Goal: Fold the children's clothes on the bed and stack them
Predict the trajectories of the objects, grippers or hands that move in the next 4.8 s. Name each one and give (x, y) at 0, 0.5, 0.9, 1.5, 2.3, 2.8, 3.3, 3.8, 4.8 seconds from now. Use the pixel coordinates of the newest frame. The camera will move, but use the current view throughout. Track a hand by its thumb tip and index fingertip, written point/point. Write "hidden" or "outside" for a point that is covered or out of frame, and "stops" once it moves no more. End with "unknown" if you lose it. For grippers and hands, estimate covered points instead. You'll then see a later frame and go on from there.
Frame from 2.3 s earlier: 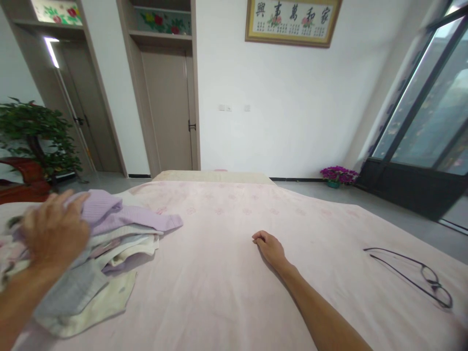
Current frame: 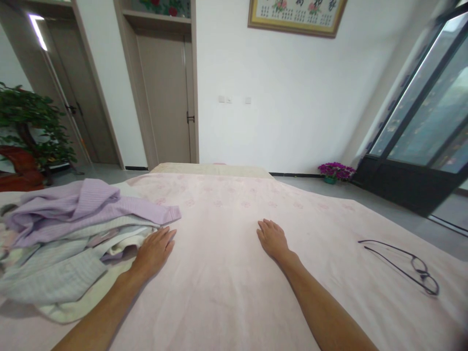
left hand: (171, 241)/(174, 232) (171, 241)/(175, 232) (171, 241)/(175, 232) (171, 241)/(175, 232) (171, 241)/(175, 232) (171, 241)/(174, 232) (171, 241)/(176, 233) (172, 240)/(178, 236) (100, 212)/(78, 200)

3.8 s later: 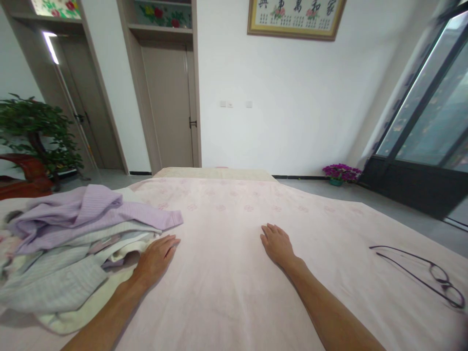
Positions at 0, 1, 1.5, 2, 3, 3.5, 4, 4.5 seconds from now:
lilac ribbed long-sleeve child's shirt: (88, 214) (92, 207) (99, 205) (107, 202) (212, 254) (217, 224) (215, 240) (213, 235)
left hand: (173, 246)/(179, 242) (101, 218)/(80, 206) unknown
right hand: (264, 235)/(263, 228) (264, 235)/(263, 227) (264, 235)/(263, 228) (264, 235)/(263, 228) (247, 247)/(241, 237) (278, 215)/(274, 220) (261, 244)/(252, 236) (260, 235)/(252, 232)

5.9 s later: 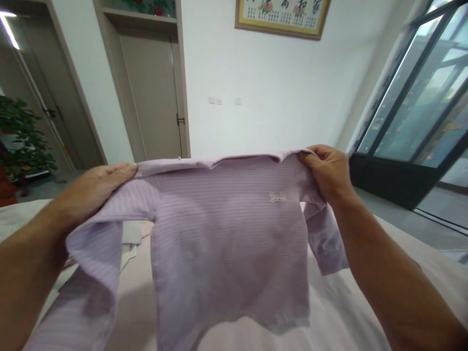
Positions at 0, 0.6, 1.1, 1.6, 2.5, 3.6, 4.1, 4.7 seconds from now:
lilac ribbed long-sleeve child's shirt: (230, 244) (229, 271) (228, 273) (229, 273) (228, 273) (227, 273) (223, 268) (224, 266)
right hand: (297, 156)/(296, 159) (255, 202)/(259, 205) (273, 212)/(276, 222) (290, 224)/(295, 225) unknown

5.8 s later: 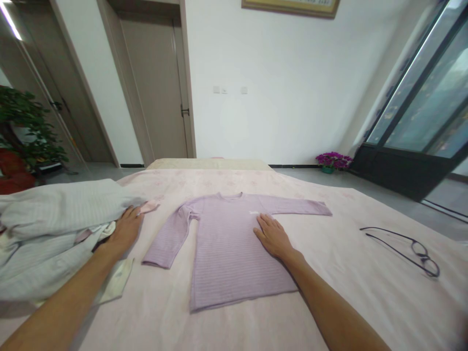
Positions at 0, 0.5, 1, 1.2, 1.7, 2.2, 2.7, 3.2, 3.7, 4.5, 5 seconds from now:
left hand: (133, 224)/(143, 218) (155, 232)/(147, 236) (130, 203)/(128, 203) (126, 194)/(124, 189) (136, 203)/(139, 202) (201, 216)/(202, 209) (183, 214)/(182, 205) (170, 214)/(171, 208) (223, 253)/(224, 235) (233, 265)/(232, 245) (233, 265)/(234, 245)

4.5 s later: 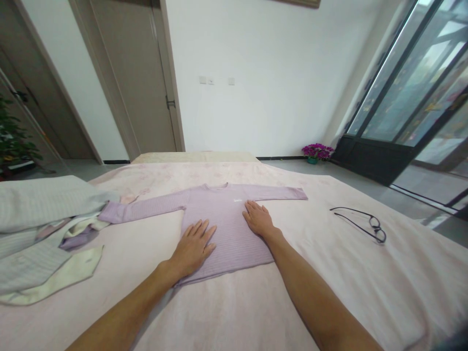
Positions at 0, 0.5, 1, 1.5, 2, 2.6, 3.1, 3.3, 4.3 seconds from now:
right hand: (244, 212)/(245, 204) (240, 214)/(240, 204) (215, 199)/(216, 192) (229, 189)/(231, 184) (236, 194)/(241, 187) (242, 199)/(248, 192) (249, 206)/(252, 198) (250, 206)/(254, 198) (259, 203)/(264, 197)

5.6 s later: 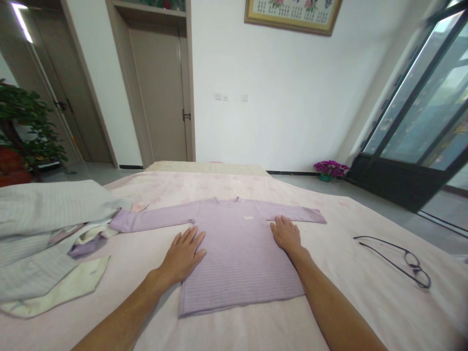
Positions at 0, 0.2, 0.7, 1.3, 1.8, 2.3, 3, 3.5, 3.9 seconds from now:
left hand: (205, 251)/(204, 234) (195, 242)/(194, 230) (137, 224)/(128, 219) (144, 225)/(145, 215) (179, 233)/(176, 220) (175, 232)/(176, 228) (168, 234)/(173, 229) (165, 223)/(164, 222) (168, 222)/(170, 223)

